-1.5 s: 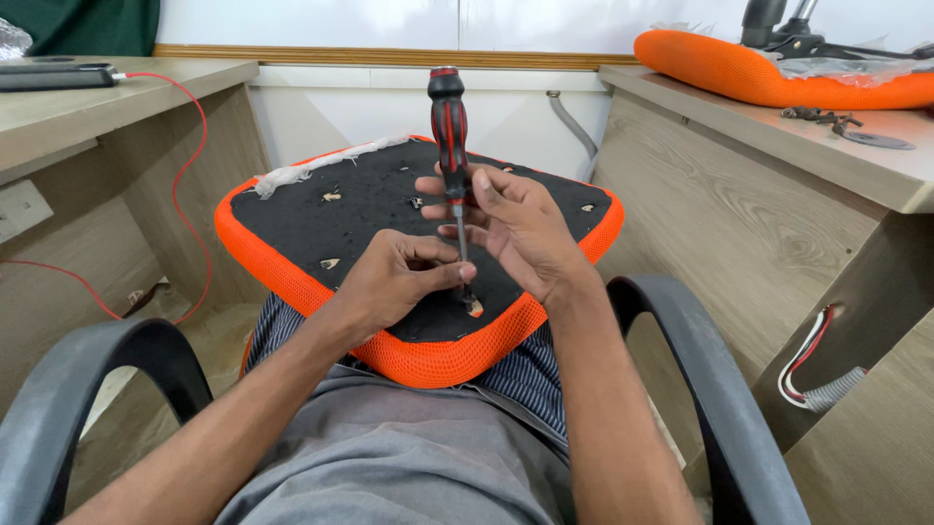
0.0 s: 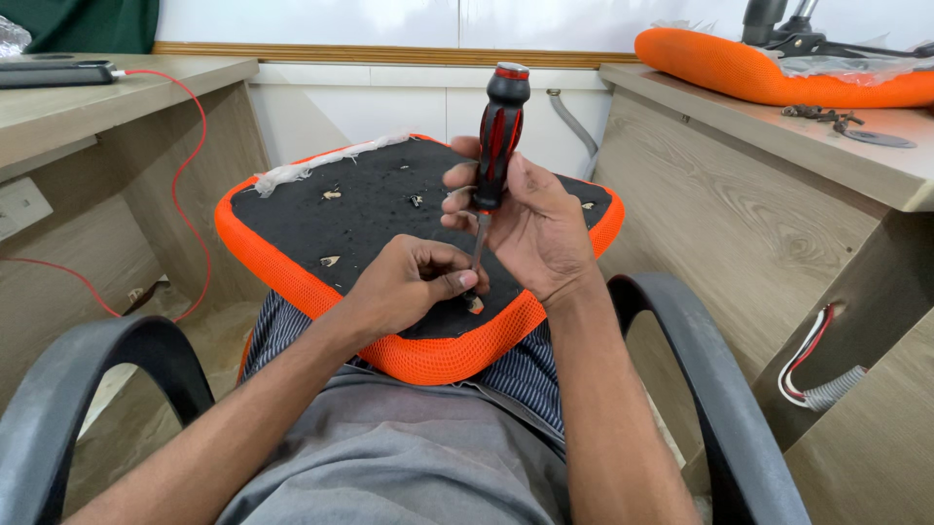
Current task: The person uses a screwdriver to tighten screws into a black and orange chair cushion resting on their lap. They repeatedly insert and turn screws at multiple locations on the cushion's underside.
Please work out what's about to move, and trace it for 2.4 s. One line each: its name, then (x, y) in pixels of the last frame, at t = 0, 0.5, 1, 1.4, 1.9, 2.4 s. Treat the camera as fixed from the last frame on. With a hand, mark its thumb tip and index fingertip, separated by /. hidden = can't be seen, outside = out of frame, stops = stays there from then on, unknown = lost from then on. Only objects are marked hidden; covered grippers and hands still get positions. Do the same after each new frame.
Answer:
red and black screwdriver: (492, 175) (500, 177) (489, 175) (493, 175) (487, 175) (470, 176)
right hand: (516, 157)/(462, 146) (531, 143)/(464, 140) (481, 155)/(459, 156) (517, 148)/(479, 149) (525, 140)/(460, 133) (477, 156)/(455, 150)

